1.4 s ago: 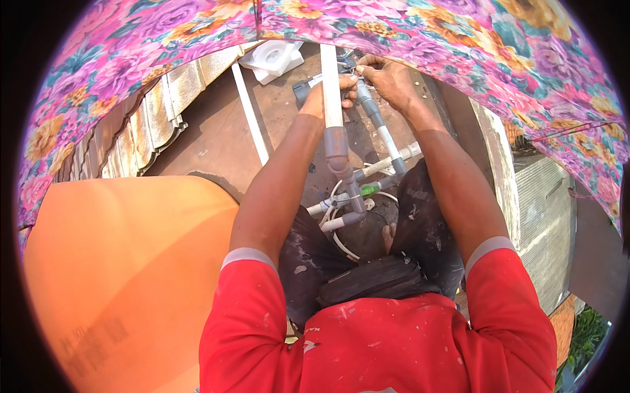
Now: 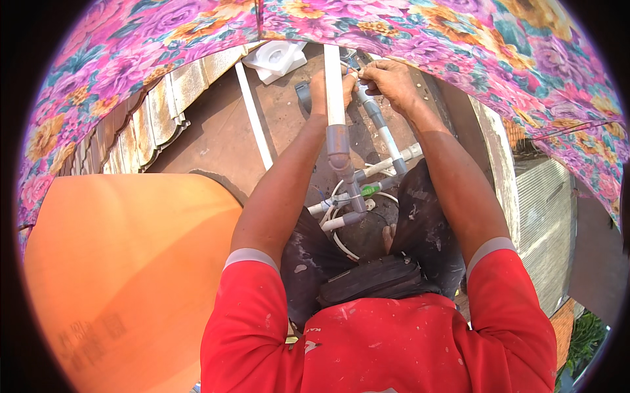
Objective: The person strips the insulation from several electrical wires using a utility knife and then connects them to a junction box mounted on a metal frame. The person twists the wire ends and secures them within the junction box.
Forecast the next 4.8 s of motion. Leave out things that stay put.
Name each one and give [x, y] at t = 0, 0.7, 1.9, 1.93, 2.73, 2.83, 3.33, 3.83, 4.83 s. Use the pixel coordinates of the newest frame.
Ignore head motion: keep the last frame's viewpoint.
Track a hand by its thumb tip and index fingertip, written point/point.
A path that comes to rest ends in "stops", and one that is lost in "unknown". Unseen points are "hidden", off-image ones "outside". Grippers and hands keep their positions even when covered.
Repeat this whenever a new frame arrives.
right hand: [361, 70]/[360, 74] [362, 79]/[360, 70] [376, 74]/[372, 73] [378, 74]/[375, 68] [367, 80]/[366, 73] [365, 80]/[365, 75] [369, 78]/[368, 70] [367, 74]/[364, 81] [365, 77]/[363, 79]

